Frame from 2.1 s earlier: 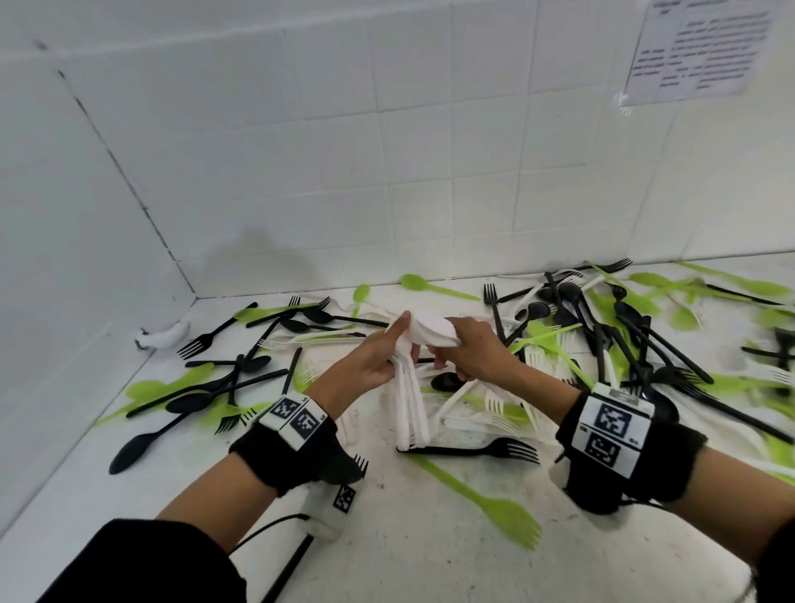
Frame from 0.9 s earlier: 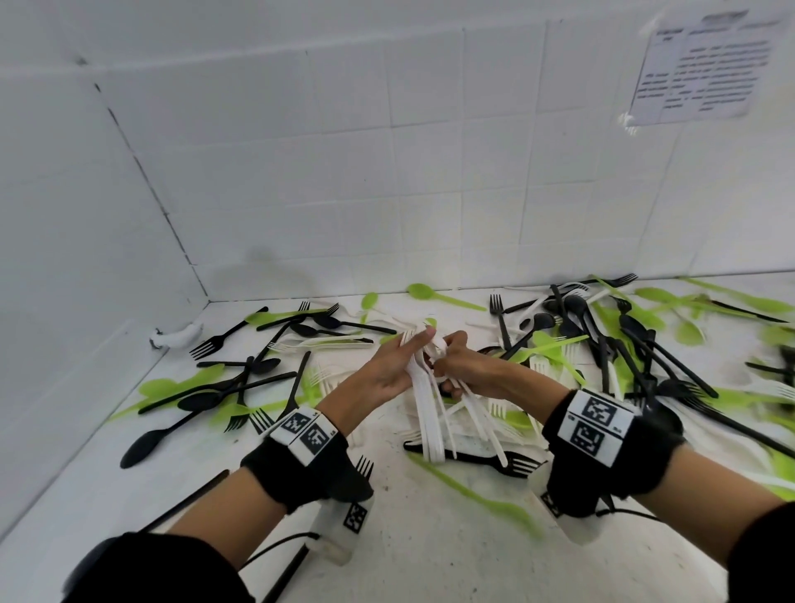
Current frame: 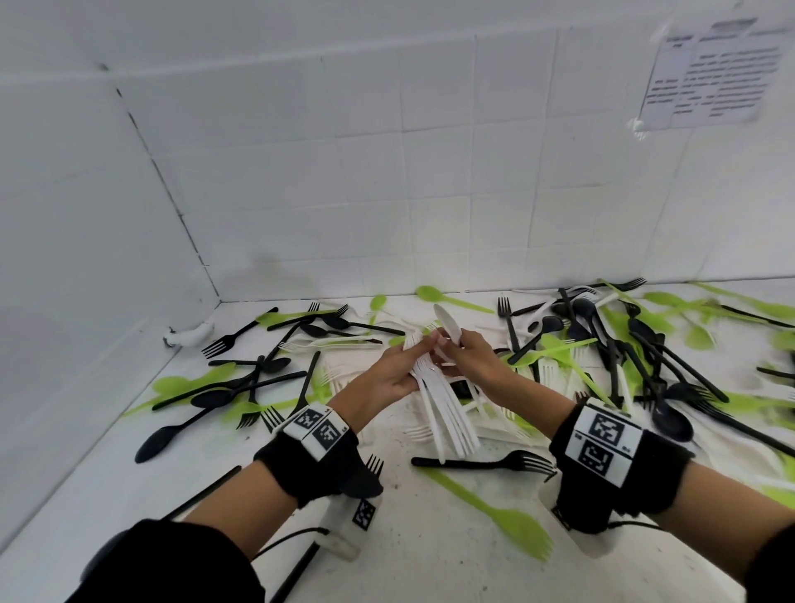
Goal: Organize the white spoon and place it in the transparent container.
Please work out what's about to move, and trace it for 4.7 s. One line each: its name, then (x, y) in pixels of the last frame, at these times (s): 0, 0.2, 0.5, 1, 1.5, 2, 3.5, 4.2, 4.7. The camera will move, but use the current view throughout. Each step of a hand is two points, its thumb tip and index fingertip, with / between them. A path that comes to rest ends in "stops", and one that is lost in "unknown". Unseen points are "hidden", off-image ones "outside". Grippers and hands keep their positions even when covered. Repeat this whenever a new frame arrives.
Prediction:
bunch of white plastic spoons: (441, 398) (438, 395) (436, 389) (437, 389) (437, 385) (452, 377) outside outside outside
left hand: (436, 333)/(445, 341) (434, 340)/(437, 342) (426, 338)/(422, 333) (426, 335)/(428, 338) (423, 330)/(426, 331) (450, 314)/(449, 318) outside outside outside
right hand: (436, 334)/(427, 339) (433, 333)/(419, 341) (464, 321)/(458, 328) (453, 348)/(441, 339) (445, 353)/(444, 350) (455, 359)/(442, 373) outside outside outside

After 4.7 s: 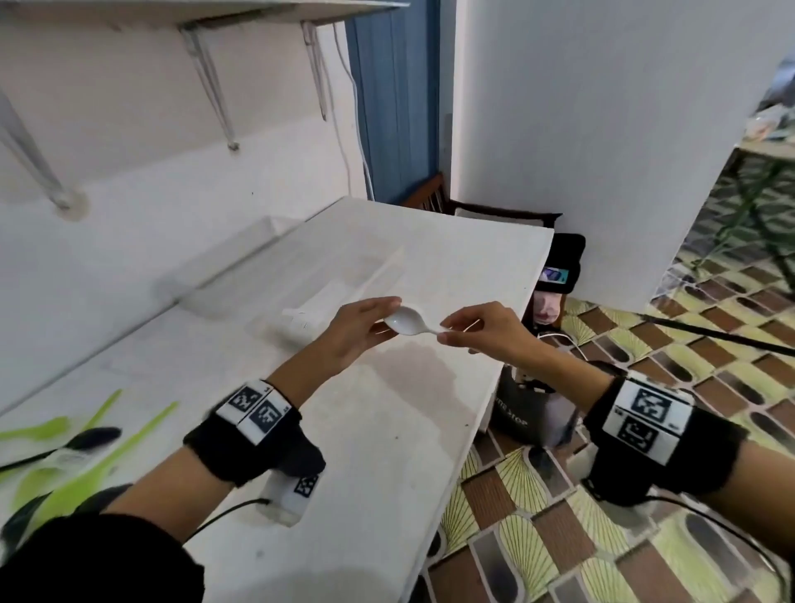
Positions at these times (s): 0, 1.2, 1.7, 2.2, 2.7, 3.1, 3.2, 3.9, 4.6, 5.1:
bunch of white plastic spoons: (422, 326) (332, 266) (320, 289) (323, 290) (322, 290) (324, 289) (324, 287) (319, 281) (315, 280) (317, 290)
left hand: (398, 304)/(403, 302) (309, 267)/(304, 262) (310, 288)/(303, 279) (307, 289)/(301, 280) (304, 288)/(302, 279) (304, 288)/(305, 278) (304, 288)/(305, 278) (304, 290)/(304, 279) (305, 289)/(306, 276) (290, 296)/(294, 289)
right hand: (435, 335)/(440, 326) (345, 268)/(330, 259) (337, 291)/(318, 285) (333, 294)/(315, 287) (335, 295)/(316, 288) (334, 292)/(318, 289) (335, 291)/(317, 286) (339, 320)/(325, 319) (322, 279)/(317, 276) (333, 285)/(321, 288)

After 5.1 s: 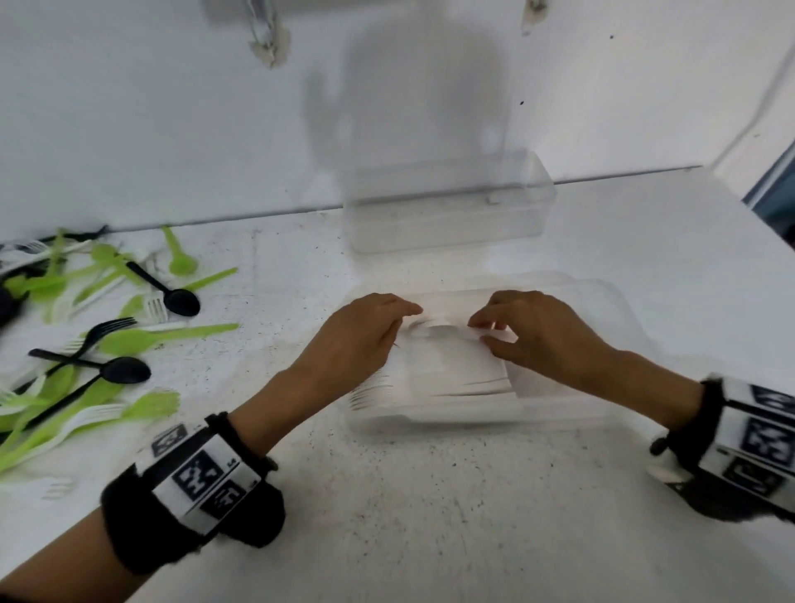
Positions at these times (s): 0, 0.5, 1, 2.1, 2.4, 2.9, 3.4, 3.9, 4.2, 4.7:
bunch of white plastic spoons: (450, 327) (471, 336) (480, 315) (436, 311) (428, 316) (410, 321) (416, 323) (436, 321) stops
left hand: (397, 315)/(421, 302) (392, 340)/(420, 307) (383, 351)/(398, 341) (400, 340)/(392, 328) (379, 330)/(387, 320) (374, 335)/(375, 302) (389, 333)/(404, 311) (384, 337)/(395, 313) (384, 340)/(395, 317) (378, 355)/(390, 338)
right hand: (481, 338)/(465, 324) (507, 354)/(489, 341) (509, 326)/(489, 317) (476, 335)/(460, 325) (472, 334)/(460, 330) (450, 319)/(440, 320) (439, 320)/(420, 306) (490, 309)/(465, 307) (494, 330)/(476, 324) (493, 318)/(459, 299)

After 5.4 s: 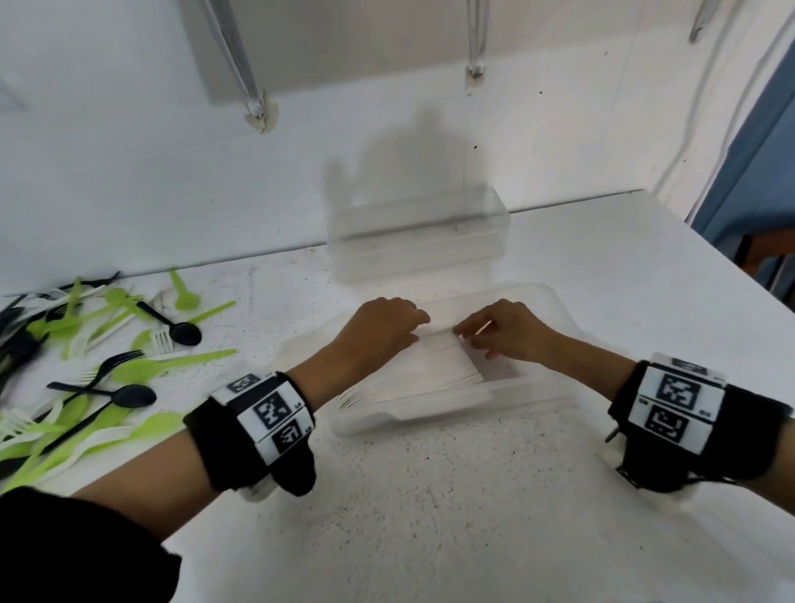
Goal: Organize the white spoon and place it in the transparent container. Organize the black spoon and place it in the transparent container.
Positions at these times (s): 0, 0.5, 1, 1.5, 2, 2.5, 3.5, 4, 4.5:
bunch of white plastic spoons: (435, 333) (441, 332) (436, 334) (435, 337) (433, 339) (425, 343) (410, 344) (402, 345) (402, 345)
bunch of black plastic spoons: (107, 393) (107, 393) (107, 393) (107, 393) (107, 393) (107, 393) (107, 393) (107, 393) (122, 374)
left hand: (418, 330)/(429, 314) (378, 360)/(405, 344) (419, 337)/(424, 334) (403, 349)/(418, 339) (393, 348)/(415, 341) (392, 352)/(409, 346) (167, 368)/(190, 357) (93, 408)/(119, 381) (112, 387)/(134, 358)
right hand: (470, 338)/(455, 329) (469, 340)/(458, 340) (472, 342)/(450, 326) (487, 338)/(457, 333) (480, 349)/(452, 337) (442, 353)/(437, 334) (230, 351)/(209, 343) (165, 377)/(156, 371) (181, 351)/(186, 319)

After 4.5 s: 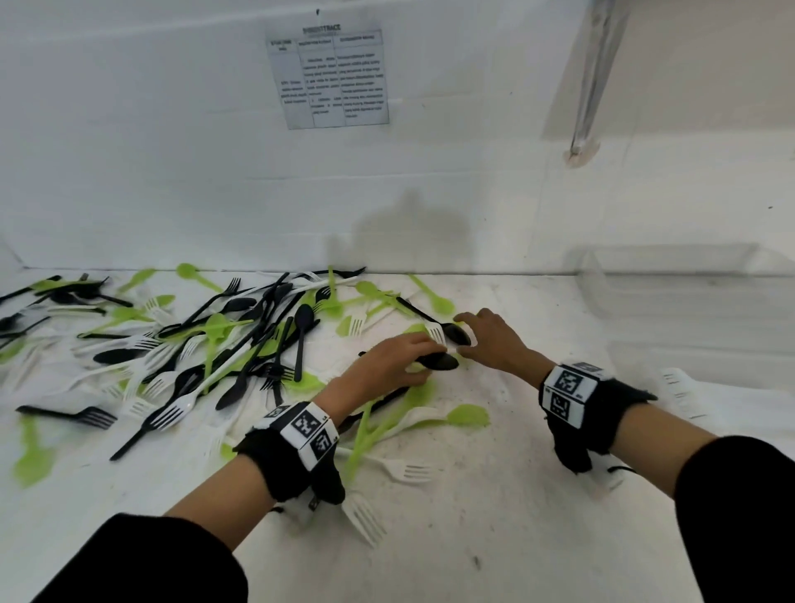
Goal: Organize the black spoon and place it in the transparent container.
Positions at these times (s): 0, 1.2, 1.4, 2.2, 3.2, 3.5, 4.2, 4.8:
bunch of black plastic spoons: (437, 322) (396, 318) (371, 332) (339, 362) (315, 331) (323, 306) (329, 303) (263, 323)
bunch of black plastic spoons: (425, 359) (278, 364) (273, 401) (291, 406) (226, 353) (240, 387) (212, 305) (102, 330)
left hand: (428, 370)/(444, 347) (283, 344)/(306, 328) (292, 409)/(298, 403) (290, 402)/(299, 395) (225, 367)/(242, 360) (223, 395)/(253, 389) (221, 290)/(215, 286) (117, 293)/(129, 294)
right hand: (459, 349)/(457, 320) (408, 264)/(406, 273) (373, 274)/(373, 290) (321, 327)/(308, 322) (298, 340)/(315, 324) (295, 294)/(304, 290) (309, 296)/(300, 292) (230, 318)/(216, 332)

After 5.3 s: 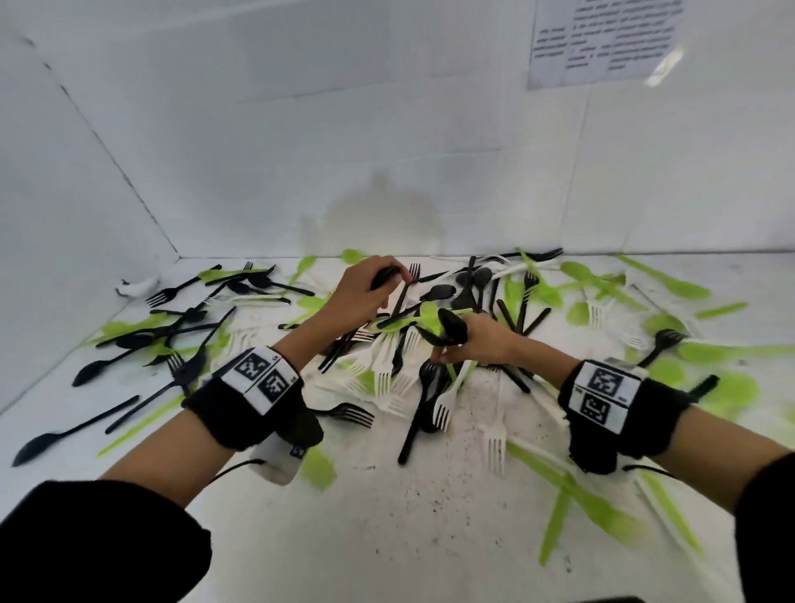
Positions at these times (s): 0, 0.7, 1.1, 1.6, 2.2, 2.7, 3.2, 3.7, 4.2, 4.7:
bunch of black plastic spoons: (470, 342) (474, 328) (509, 264) (475, 286) (525, 230) (517, 273) (482, 294) (506, 259) (509, 344) (507, 368)
bunch of black plastic spoons: (370, 296) (385, 285) (431, 300) (384, 274) (431, 270) (438, 272) (390, 280) (394, 312) (458, 340) (470, 360)
left hand: (397, 275)/(407, 279) (406, 277)/(412, 281) (449, 301)/(441, 284) (390, 253)/(402, 237) (453, 264)/(448, 266) (453, 264)/(458, 265) (394, 248)/(408, 231) (409, 264)/(409, 271) (467, 282)/(478, 292) (468, 304)/(479, 308)
right hand: (440, 359)/(436, 353) (449, 342)/(449, 331) (491, 238)/(485, 249) (466, 286)/(462, 284) (508, 217)/(521, 230) (502, 271)/(506, 277) (468, 298)/(485, 292) (492, 240)/(483, 247) (476, 320)/(473, 326) (476, 335)/(482, 337)

